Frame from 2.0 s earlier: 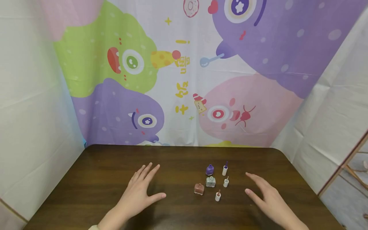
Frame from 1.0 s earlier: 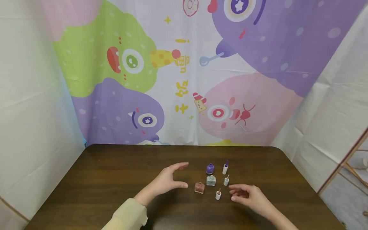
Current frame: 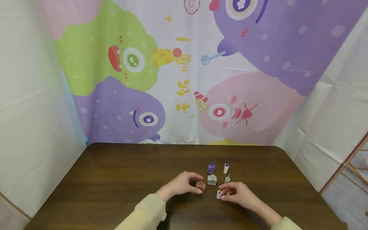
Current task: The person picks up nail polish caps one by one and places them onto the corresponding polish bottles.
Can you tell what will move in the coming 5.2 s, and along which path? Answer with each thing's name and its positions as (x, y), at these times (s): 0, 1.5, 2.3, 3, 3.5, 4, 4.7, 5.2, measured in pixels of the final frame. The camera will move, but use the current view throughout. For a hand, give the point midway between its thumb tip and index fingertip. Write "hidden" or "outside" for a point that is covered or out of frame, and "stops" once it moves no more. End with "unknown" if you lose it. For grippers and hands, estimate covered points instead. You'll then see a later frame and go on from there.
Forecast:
pink nail polish bottle: (201, 187) (198, 188) (198, 188) (192, 183) (188, 179) (186, 173) (190, 172) (192, 176)
white cap with pink brush: (219, 194) (220, 195) (223, 191) (224, 181) (226, 172) (225, 164) (218, 164) (214, 167)
left hand: (200, 182) (197, 184) (197, 185) (192, 179) (188, 176) (185, 170) (189, 169) (191, 172)
right hand: (216, 189) (215, 191) (218, 187) (218, 179) (220, 170) (220, 162) (214, 163) (210, 165)

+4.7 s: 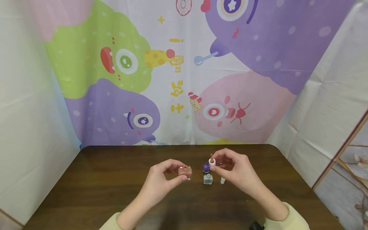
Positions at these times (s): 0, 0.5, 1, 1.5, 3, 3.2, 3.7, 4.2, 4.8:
pink nail polish bottle: (185, 172) (187, 176) (189, 179) (190, 182) stops
white cap with pink brush: (212, 164) (209, 167) (209, 168) (209, 169) (208, 167) (208, 166) (208, 169) (207, 170) (205, 172)
left hand: (184, 169) (186, 172) (189, 175) (189, 178) stops
right hand: (208, 162) (204, 164) (203, 165) (205, 167) (203, 165) (203, 165) (203, 167) (202, 169) (200, 171)

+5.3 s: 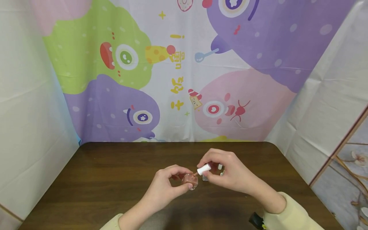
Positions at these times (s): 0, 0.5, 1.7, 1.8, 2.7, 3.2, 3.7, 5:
pink nail polish bottle: (191, 181) (191, 181) (195, 181) (195, 181) (195, 182) (196, 182) stops
white cap with pink brush: (204, 169) (203, 169) (199, 171) stops

